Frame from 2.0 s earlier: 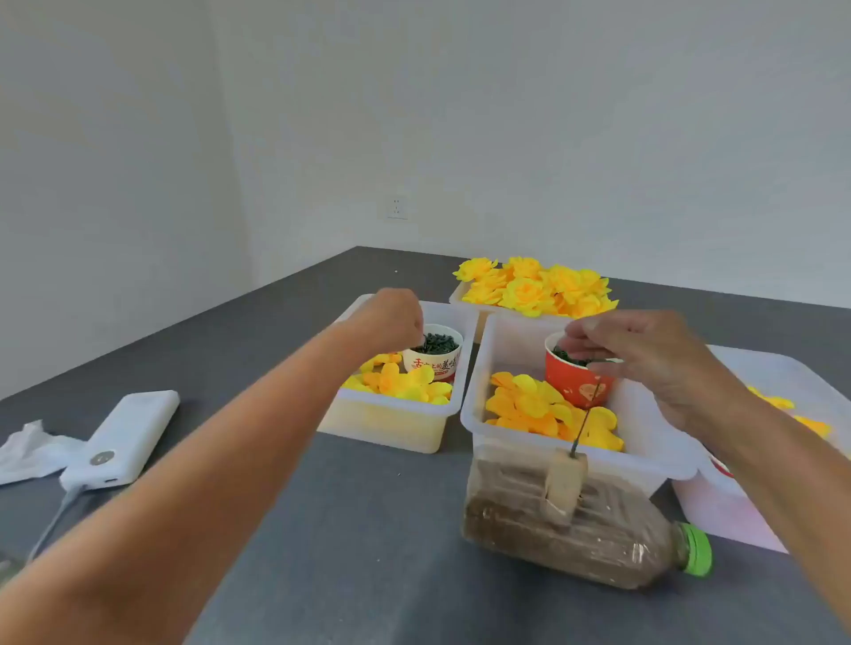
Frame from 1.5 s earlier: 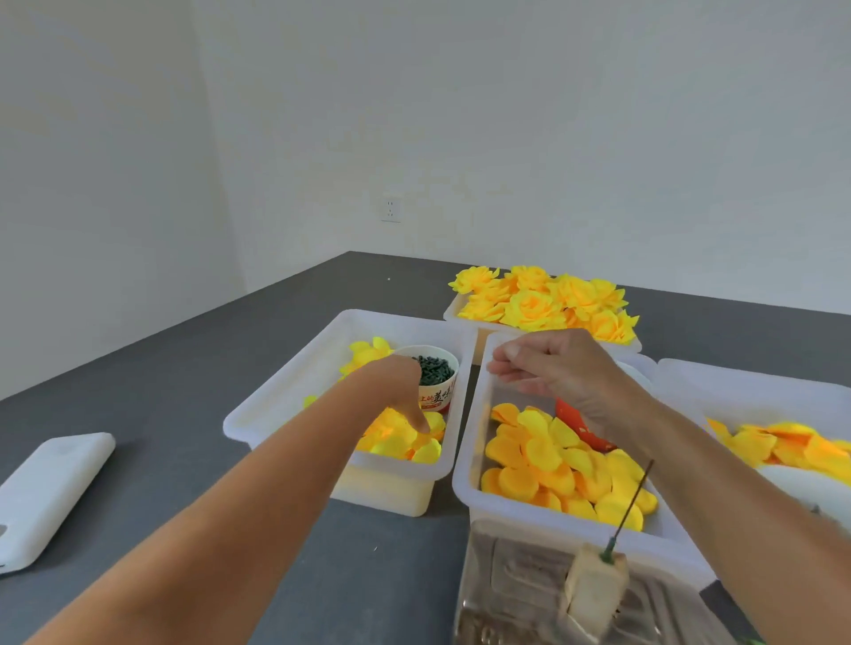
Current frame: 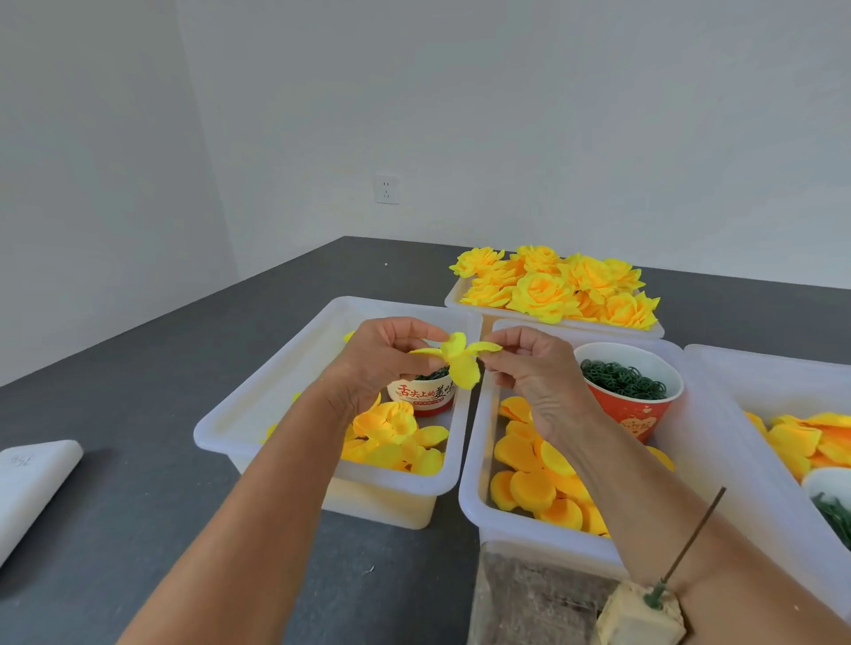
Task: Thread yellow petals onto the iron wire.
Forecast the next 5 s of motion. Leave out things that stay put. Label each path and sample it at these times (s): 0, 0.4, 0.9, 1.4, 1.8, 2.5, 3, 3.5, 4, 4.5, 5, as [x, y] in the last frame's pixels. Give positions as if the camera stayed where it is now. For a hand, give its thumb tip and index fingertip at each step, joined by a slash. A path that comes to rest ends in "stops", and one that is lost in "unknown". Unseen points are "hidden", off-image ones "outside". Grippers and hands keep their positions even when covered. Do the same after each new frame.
small yellow five-lobed petal: [457, 356] [467, 358] [477, 370] [511, 369] [506, 391] [473, 367] [462, 369] [402, 402] hidden hidden hidden
small yellow five-lobed petal: hidden hidden [405, 396] [435, 347] [456, 364] [445, 346] [454, 359] [398, 399] hidden hidden hidden
rounded yellow petal layer: hidden hidden hidden hidden hidden hidden hidden hidden [591, 445] [577, 386] [587, 384]
left hand: [439, 368]/[447, 342] [429, 403]/[404, 407] [423, 381]/[404, 387] [433, 326]/[428, 342] [464, 341]/[465, 348] [457, 334]/[457, 346] [455, 346]/[452, 357] [411, 390]/[419, 366] [534, 364]/[524, 347] [566, 400]/[559, 375] [574, 379]/[557, 392]
right hand: [476, 354]/[480, 343] [473, 351]/[480, 336] [473, 340]/[481, 353] [491, 345]/[480, 354] [456, 354]/[464, 362] [478, 355]/[483, 336] [463, 356]/[471, 351] [580, 364]/[583, 364] [579, 467]/[606, 461] [585, 393]/[598, 404] [582, 384]/[594, 396]

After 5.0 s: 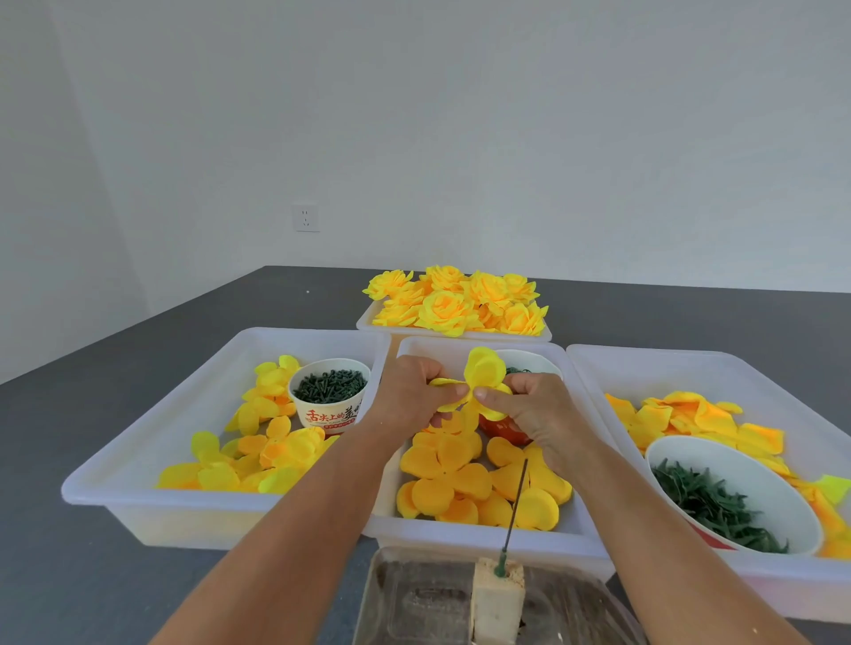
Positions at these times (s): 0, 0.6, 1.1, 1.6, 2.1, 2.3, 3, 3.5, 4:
rounded yellow petal layer: [476, 388] [471, 391] [477, 404] [476, 397] [460, 380] [465, 391] [465, 377] [460, 385] [443, 364]
rounded yellow petal layer: [480, 391] [473, 394] [481, 407] [480, 400] [476, 380] [482, 386] [489, 383] [483, 389] [493, 376]
left hand: [465, 385]/[449, 399] [472, 384]/[467, 389] [462, 359]/[462, 382] [476, 367]/[473, 385] [445, 376]/[438, 378] [458, 384]/[458, 371] [460, 375]/[456, 378] [466, 381]/[463, 375] [438, 361]/[436, 357]
right hand: [471, 389]/[485, 399] [468, 384]/[476, 385] [484, 385]/[500, 406] [482, 385]/[478, 378] [493, 374]/[480, 379] [488, 360]/[486, 376] [504, 359]/[509, 361] [493, 372]/[501, 365] [498, 372]/[511, 356]

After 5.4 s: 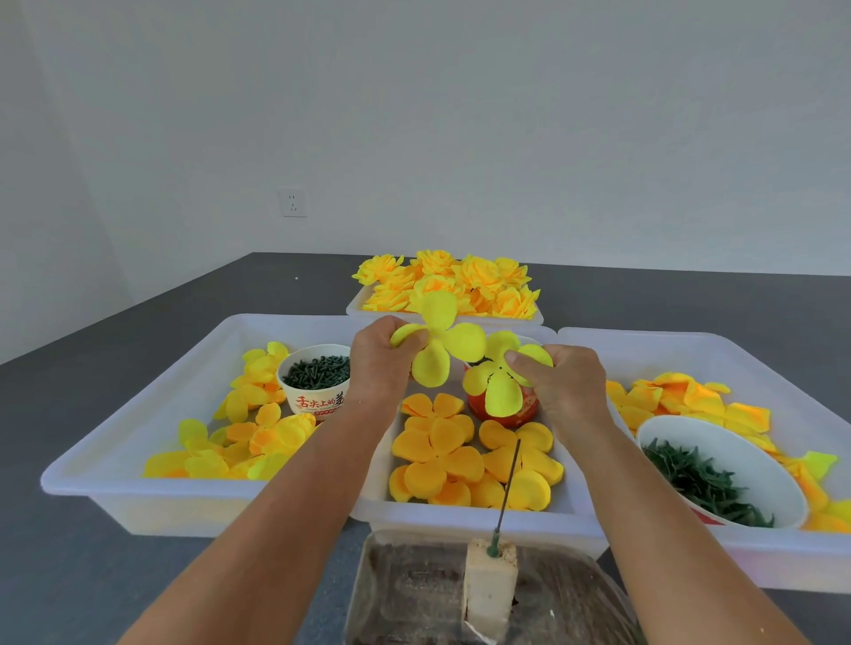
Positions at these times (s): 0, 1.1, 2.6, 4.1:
rounded yellow petal layer: [437, 336] [470, 409] [493, 455] [493, 455]
rounded yellow petal layer: [504, 371] [508, 455] hidden hidden
large pointed yellow-orange petal layer: hidden hidden [700, 411] [561, 380]
left hand: [422, 330]/[420, 335] [455, 409]/[461, 386] [559, 378]/[577, 375] [562, 347]/[560, 346]
right hand: [504, 346]/[515, 368] [506, 469]/[498, 442] [714, 405]/[717, 417] [561, 363]/[579, 359]

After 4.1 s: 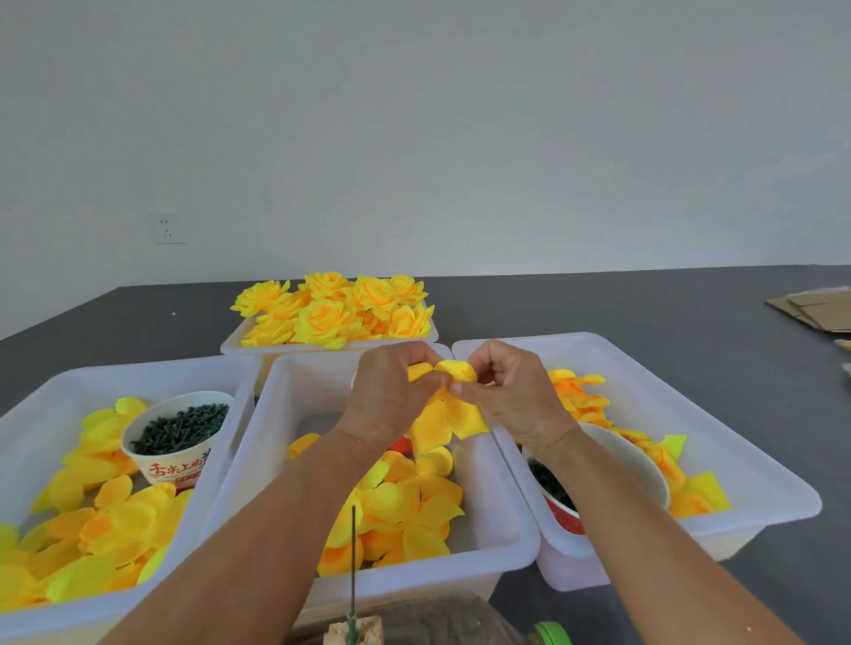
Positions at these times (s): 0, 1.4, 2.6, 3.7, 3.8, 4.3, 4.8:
large pointed yellow-orange petal layer: [447, 402] [459, 393] [446, 409] [444, 370] [441, 368] [431, 374] [455, 388]
left hand: [445, 367]/[443, 366] [453, 391]/[447, 362] [443, 370]/[440, 380] [454, 340]/[439, 320] [443, 348]/[417, 321] [432, 353]/[425, 358] [447, 365]/[420, 331]
right hand: [445, 384]/[461, 378] [461, 374]/[489, 377] [451, 376]/[469, 392] [461, 365]/[449, 370] [458, 366]/[444, 372] [454, 368]/[449, 374] [452, 373]/[470, 389]

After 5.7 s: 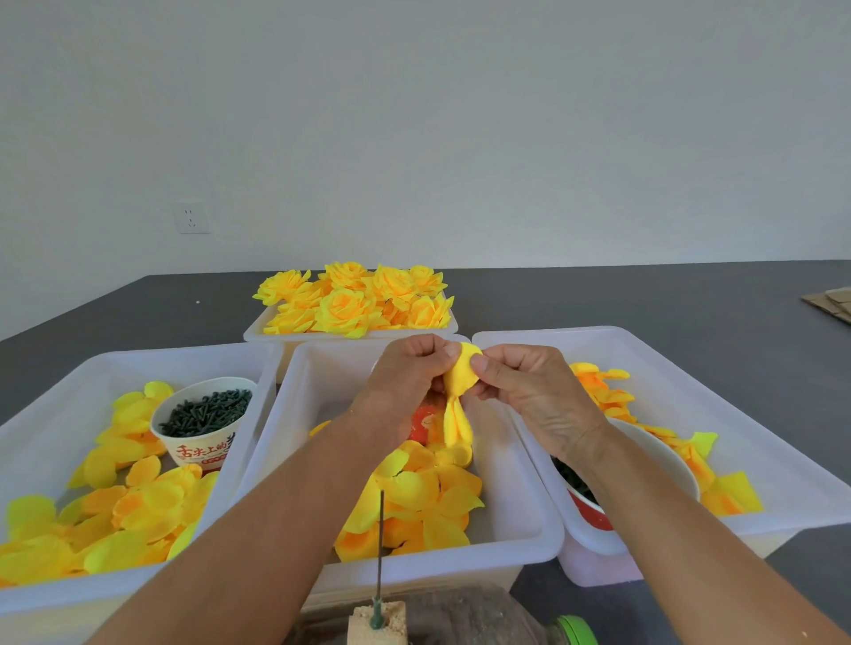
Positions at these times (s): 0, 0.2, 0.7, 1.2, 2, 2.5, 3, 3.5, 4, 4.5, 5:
large pointed yellow-orange petal layer: [459, 392] [458, 397] [472, 403] [469, 371] [437, 379] [469, 377] [466, 372] [455, 384] [461, 383] [456, 367] [462, 372]
large pointed yellow petal layer: hidden hidden hidden [482, 347] [537, 338] [461, 342] [471, 346] [528, 341] [544, 355] [549, 342] hidden
left hand: [456, 349]/[463, 362] [463, 349]/[470, 365] [485, 352]/[472, 372] [446, 344]/[445, 350] [397, 334]/[420, 340] [466, 342]/[460, 375] [451, 356]/[465, 365] [437, 360]/[432, 365] [449, 357]/[440, 367] [442, 341]/[438, 358] [452, 348]/[446, 365]
right hand: [471, 363]/[460, 370] [474, 366]/[461, 369] [467, 360]/[489, 382] [491, 346]/[493, 348] [553, 328]/[563, 336] [457, 386]/[483, 387] [475, 359]/[494, 367] [547, 332]/[557, 328] [562, 328]/[571, 339] [579, 349]/[575, 372] [520, 396]/[510, 375]

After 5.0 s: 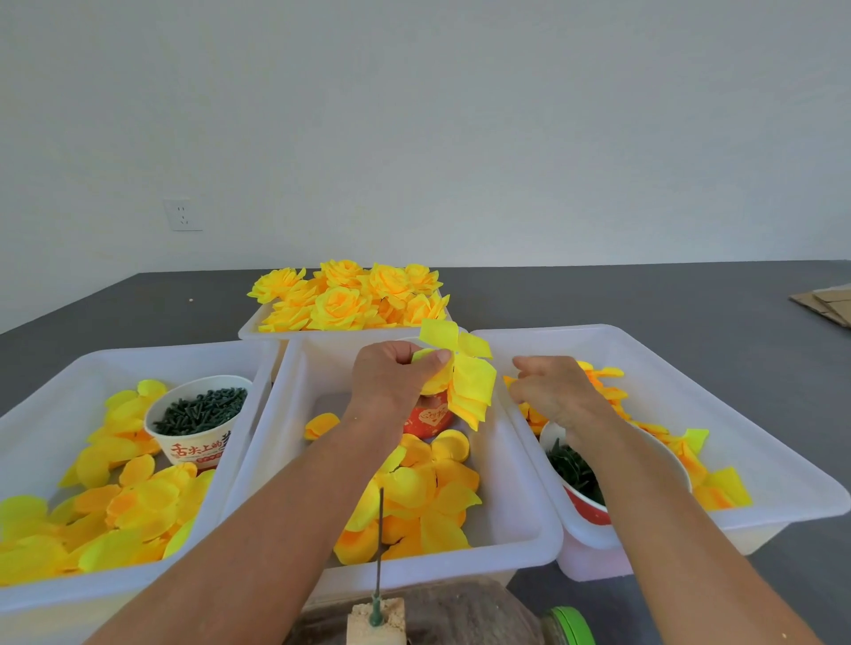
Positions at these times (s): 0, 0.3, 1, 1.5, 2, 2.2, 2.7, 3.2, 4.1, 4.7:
large pointed yellow-orange petal layer: [459, 370] [471, 379] [464, 350] [454, 360] [455, 363] [470, 329] [461, 345] [443, 354] [449, 349] [452, 351]
large pointed yellow petal layer: [461, 356] [485, 372] [537, 370] [531, 378] hidden hidden hidden hidden hidden hidden
large pointed yellow petal layer: hidden hidden [468, 353] [465, 360] [461, 365] [472, 332] [472, 356] [500, 341] [559, 327] hidden
left hand: [449, 347]/[443, 363] [465, 362]/[457, 374] [447, 361]/[454, 349] [442, 359]/[443, 358] [440, 341]/[445, 341] [461, 321]/[430, 306] [452, 363]/[453, 355] [433, 358]/[438, 364] [442, 347]/[449, 358] [445, 348]/[452, 354]
right hand: [516, 394]/[506, 373] [482, 350]/[489, 330] [555, 374]/[578, 339] [553, 366]/[573, 350] [464, 383]/[459, 362] [469, 360]/[471, 359] [475, 361]/[479, 371] [519, 338]/[524, 347] [593, 340]/[587, 320] [532, 383]/[527, 397]

